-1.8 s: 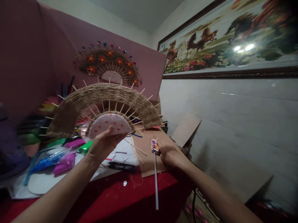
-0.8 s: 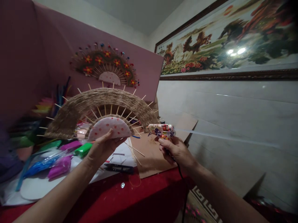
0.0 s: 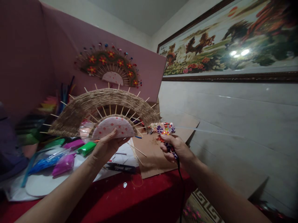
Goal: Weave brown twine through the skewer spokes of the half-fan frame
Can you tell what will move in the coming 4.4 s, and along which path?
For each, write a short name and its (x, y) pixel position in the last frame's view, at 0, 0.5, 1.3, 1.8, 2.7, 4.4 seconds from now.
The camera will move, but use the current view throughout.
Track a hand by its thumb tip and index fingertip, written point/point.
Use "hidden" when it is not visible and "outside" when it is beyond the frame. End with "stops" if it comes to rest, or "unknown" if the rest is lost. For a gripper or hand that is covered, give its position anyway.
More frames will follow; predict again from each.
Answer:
floral-patterned hot glue gun: (164, 129) (163, 131) (163, 131) (163, 131) (163, 131) (183, 166)
right hand: (163, 134)/(160, 139) (161, 136)/(158, 141) (160, 135)/(158, 141) (160, 135)/(160, 142) (159, 136)/(161, 143) (170, 175)/(166, 169)

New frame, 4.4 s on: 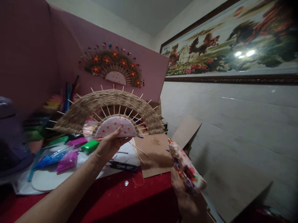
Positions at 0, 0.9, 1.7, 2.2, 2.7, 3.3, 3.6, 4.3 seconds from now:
floral-patterned hot glue gun: (185, 166) (166, 135) stops
right hand: (172, 175)/(168, 169) (164, 140)/(160, 144) stops

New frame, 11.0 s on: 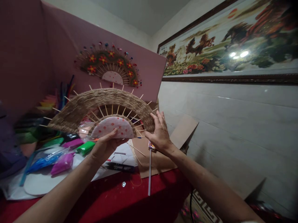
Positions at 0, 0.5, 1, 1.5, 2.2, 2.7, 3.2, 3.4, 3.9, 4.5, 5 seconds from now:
right hand: (147, 131)/(150, 114) (148, 131)/(151, 115) (147, 128)/(151, 113) (147, 126)/(151, 111) (149, 127)/(153, 112) (150, 126)/(152, 112) (148, 128)/(153, 114) (149, 127)/(153, 114) (149, 136)/(144, 130) (148, 138)/(144, 130) (148, 135)/(145, 127)

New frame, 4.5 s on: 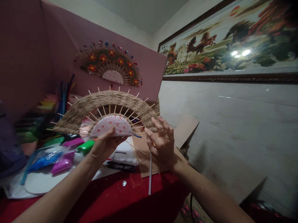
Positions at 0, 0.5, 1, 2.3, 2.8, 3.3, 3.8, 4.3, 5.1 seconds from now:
twine-woven half-fan frame: (110, 113) (110, 113) (110, 114) (110, 115) (110, 115) (94, 110) (105, 114) (109, 116) (115, 124)
left hand: (116, 127)/(119, 124) (116, 128)/(118, 125) (116, 128)/(120, 124) (117, 129)/(120, 125) (117, 129)/(119, 124) (106, 122)/(106, 121) (115, 127)/(116, 126) (116, 129)/(117, 127) (121, 132)/(122, 133)
right hand: (149, 138)/(144, 129) (149, 134)/(146, 126) (150, 135)/(148, 126) (151, 138)/(148, 127) (152, 138)/(151, 126) (154, 124)/(155, 124) (146, 132)/(145, 126) (147, 132)/(146, 127) (152, 132)/(151, 128)

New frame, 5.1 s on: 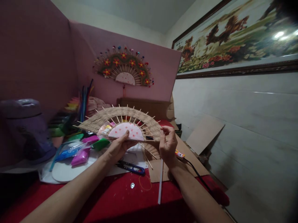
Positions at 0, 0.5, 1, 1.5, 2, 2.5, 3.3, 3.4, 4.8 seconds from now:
left hand: (130, 131)/(132, 132) (124, 129)/(126, 126) (127, 127)/(131, 128) (142, 143)/(142, 145) (144, 148)/(145, 147) (136, 142)/(139, 145) (129, 135)/(129, 141) (130, 137)/(132, 141) (111, 130)/(112, 129)
right hand: (163, 133)/(162, 128) (160, 134)/(159, 130) (158, 135)/(154, 133) (147, 140)/(148, 143) (145, 143)/(144, 148) (148, 140)/(137, 142) (143, 142)/(144, 146) (143, 141)/(144, 145) (141, 127)/(140, 126)

